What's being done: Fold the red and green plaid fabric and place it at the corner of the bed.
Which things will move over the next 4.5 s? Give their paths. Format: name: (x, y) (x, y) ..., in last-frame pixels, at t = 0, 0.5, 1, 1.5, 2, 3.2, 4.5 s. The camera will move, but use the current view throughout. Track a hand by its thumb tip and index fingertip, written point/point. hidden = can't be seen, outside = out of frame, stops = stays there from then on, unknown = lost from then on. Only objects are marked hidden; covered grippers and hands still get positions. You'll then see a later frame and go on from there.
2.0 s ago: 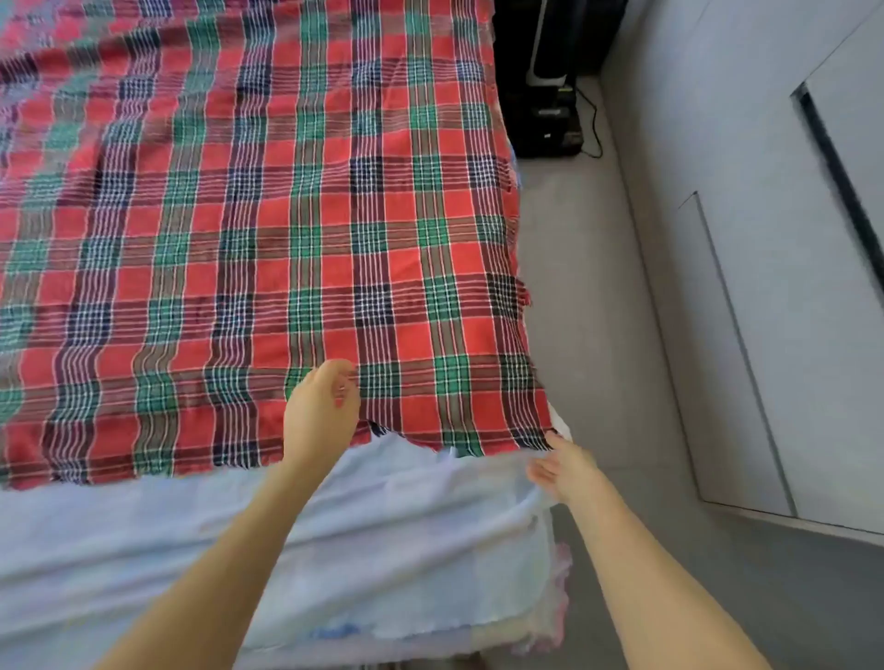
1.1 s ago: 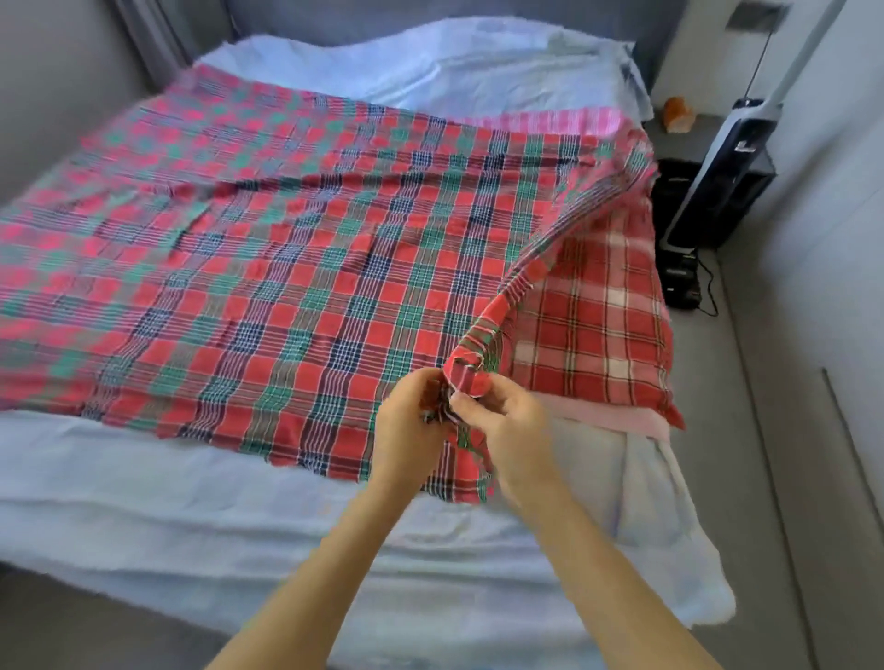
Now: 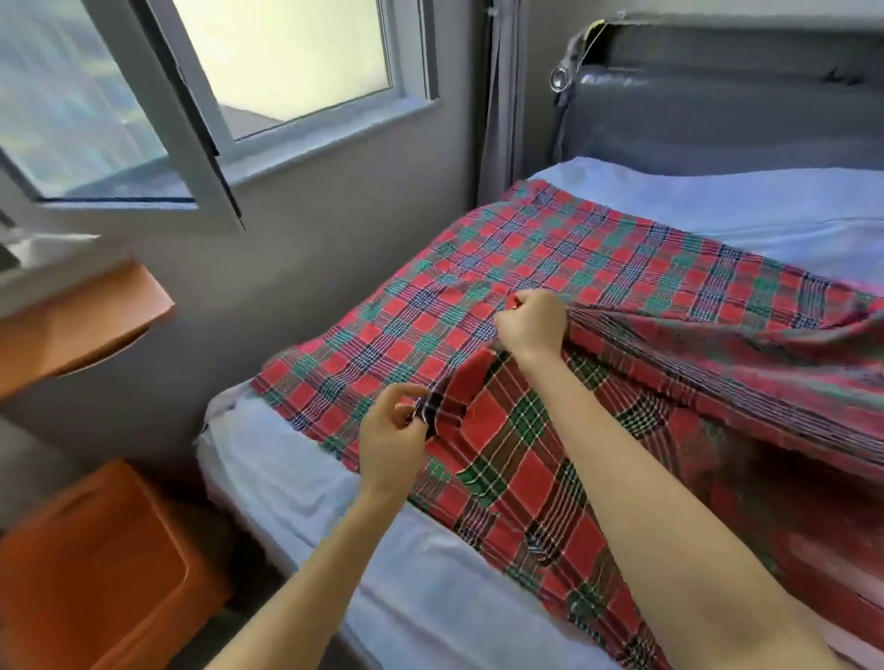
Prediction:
red and green plaid fabric: (622, 332) (456, 299) (373, 280) (403, 303) (429, 298) (428, 250) (449, 235)
left hand: (422, 415)/(432, 399) (290, 340)/(291, 343) (243, 354)/(240, 346) (270, 375)/(266, 375) (313, 397)/(316, 395) (338, 278)/(335, 278) (380, 167)/(372, 193)
right hand: (511, 325)/(516, 323) (279, 354)/(289, 346) (285, 339)/(276, 337) (336, 353)/(336, 346) (412, 354)/(431, 356) (349, 266)/(355, 260) (360, 250)/(386, 244)

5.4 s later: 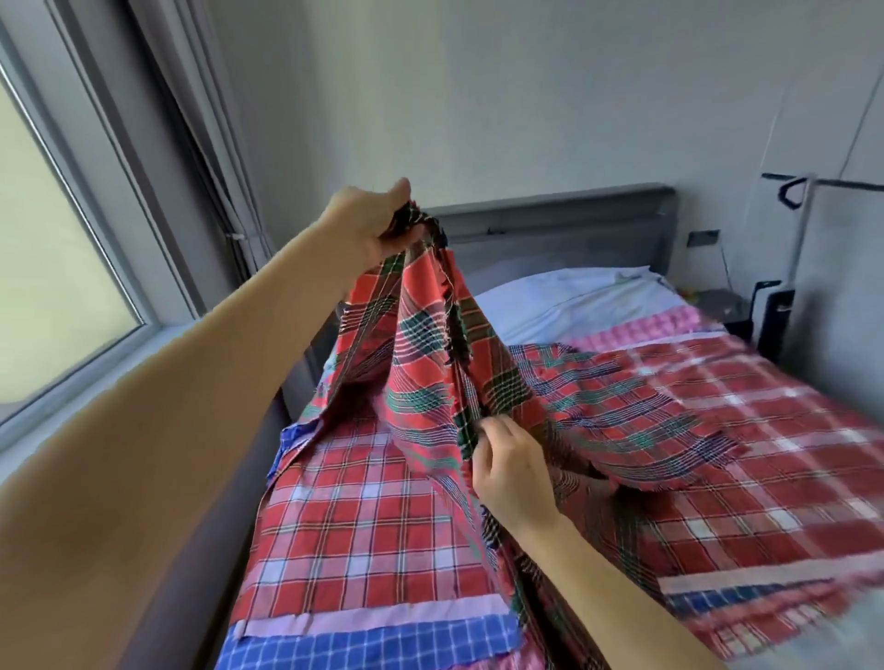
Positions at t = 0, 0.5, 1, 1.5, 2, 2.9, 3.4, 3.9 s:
red and green plaid fabric: (483, 387) (485, 406) (534, 464) (550, 499) (516, 533) (505, 424) (487, 434) (527, 496)
left hand: (414, 184)/(401, 206) (367, 200)/(364, 223) (294, 386)/(291, 415) (463, 600)/(408, 538) (472, 487)/(499, 480) (493, 252)/(531, 237) (394, 259)/(435, 243) (300, 437)/(321, 420)
right hand: (479, 430)/(470, 431) (525, 432)/(530, 416) (599, 477)/(592, 469) (479, 558)/(467, 563) (542, 536)/(544, 546) (521, 550)/(579, 521) (597, 553)/(601, 565) (775, 490)/(766, 491)

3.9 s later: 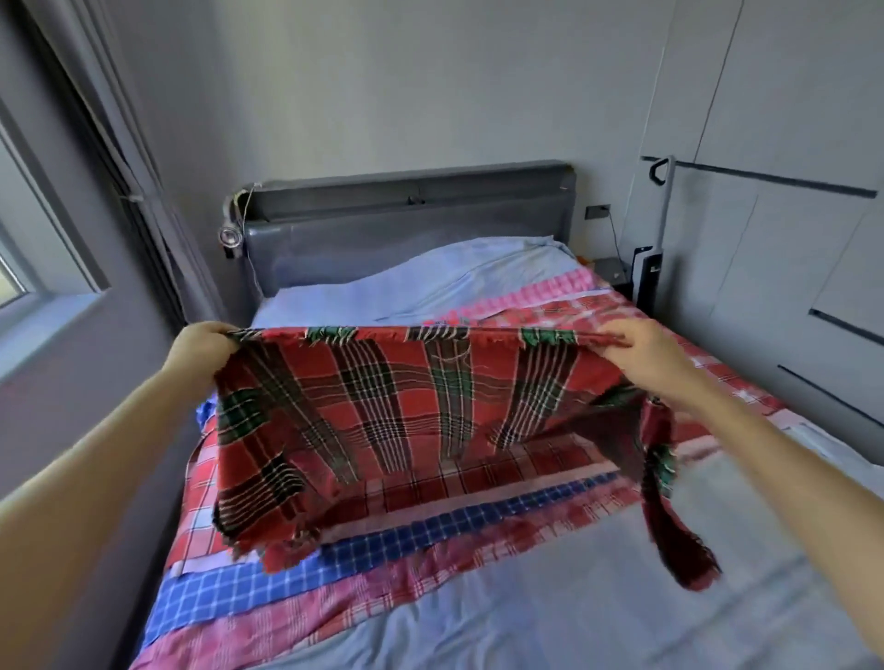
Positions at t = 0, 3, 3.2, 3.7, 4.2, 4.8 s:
red and green plaid fabric: (435, 401) (505, 576) (474, 557) (413, 527) (391, 544) (394, 507)
left hand: (232, 349)/(251, 335) outside outside outside outside (365, 611)/(357, 609)
right hand: (582, 345)/(577, 347) (740, 665)/outside (593, 662)/(581, 664) (397, 621)/(414, 634) (391, 619)/(401, 623) (389, 540)/(419, 514)

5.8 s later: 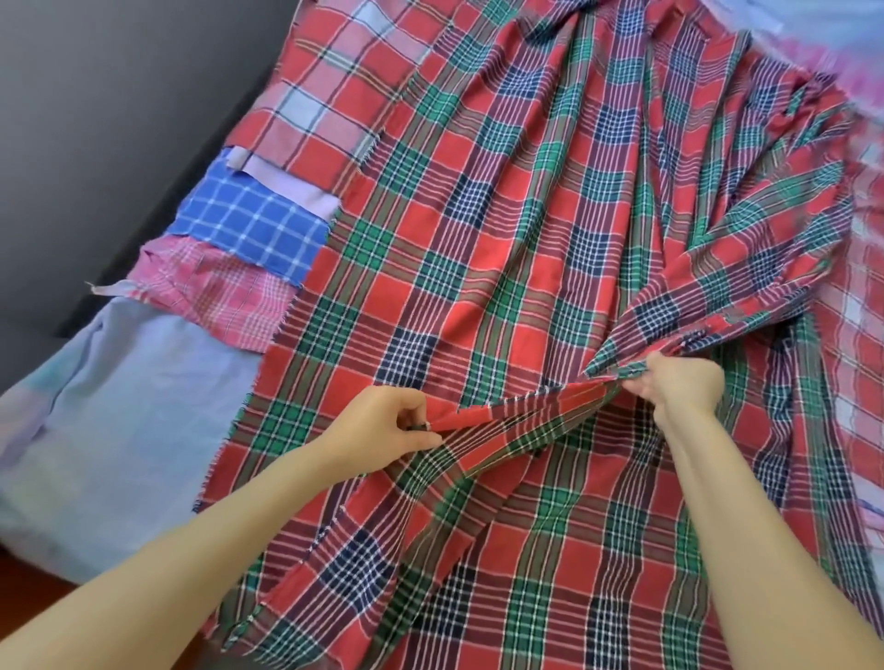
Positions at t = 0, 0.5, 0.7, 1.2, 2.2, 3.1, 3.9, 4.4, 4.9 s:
red and green plaid fabric: (580, 338) (538, 302) (523, 313) (494, 234) (449, 499) (378, 653) (430, 588) (534, 381) (526, 287)
left hand: (442, 435)/(414, 435) (369, 402)/(338, 407) (365, 392)/(332, 400) (272, 380)/(255, 392) outside outside (136, 629)/(152, 622) (364, 401)/(353, 431) (293, 287)/(286, 299)
right hand: (649, 357)/(648, 362) (563, 309)/(561, 327) (561, 237)/(551, 256) (354, 190)/(361, 198) (255, 651)/(279, 657) outside outside (423, 406)/(418, 410) (470, 296)/(467, 291)

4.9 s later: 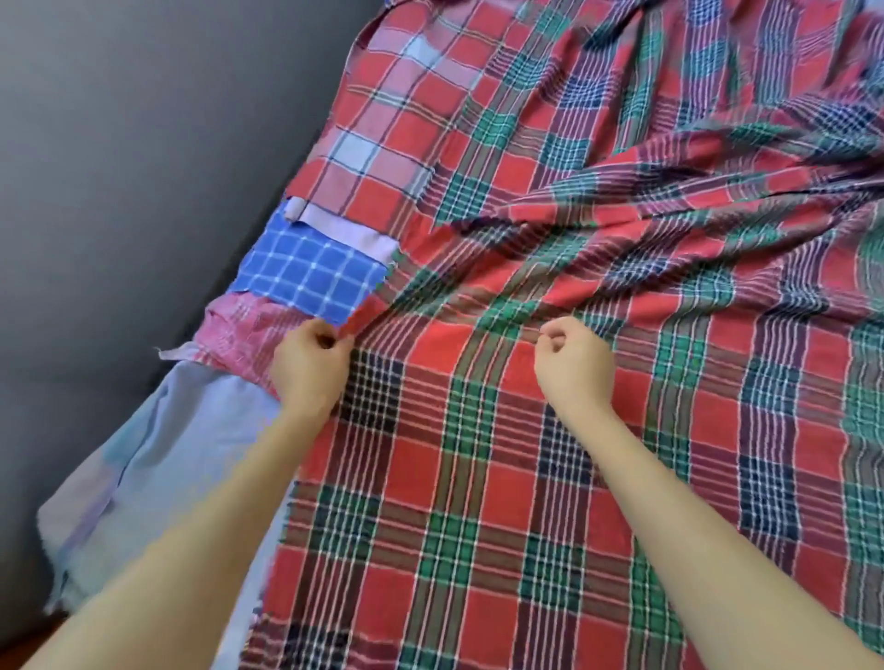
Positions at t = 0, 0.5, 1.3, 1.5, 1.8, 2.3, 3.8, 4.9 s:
red and green plaid fabric: (622, 318) (672, 216) (673, 112) (664, 114) (639, 147) (660, 106) (749, 262) outside
left hand: (351, 335)/(344, 349) (491, 225)/(479, 196) (442, 133)/(435, 143) (466, 131)/(447, 111) (524, 44)/(509, 39) (553, 7)/(529, 19) (603, 162)/(589, 167) outside
right hand: (550, 332)/(544, 325) (604, 213)/(611, 236) (494, 8)/(490, 1) (566, 59)/(561, 44) (607, 117)/(644, 86) (607, 143)/(630, 115) (649, 324)/(647, 294) outside

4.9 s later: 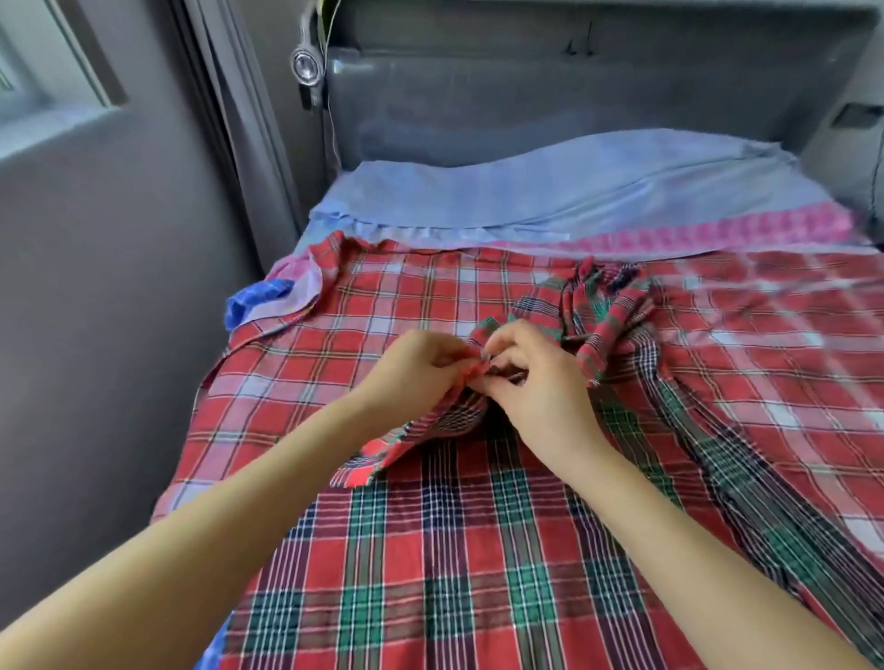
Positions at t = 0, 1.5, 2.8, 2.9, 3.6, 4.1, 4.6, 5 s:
red and green plaid fabric: (539, 483) outside outside outside hidden hidden hidden hidden
left hand: (473, 360)/(478, 372) outside outside outside unknown
right hand: (464, 374)/(483, 353) outside unknown

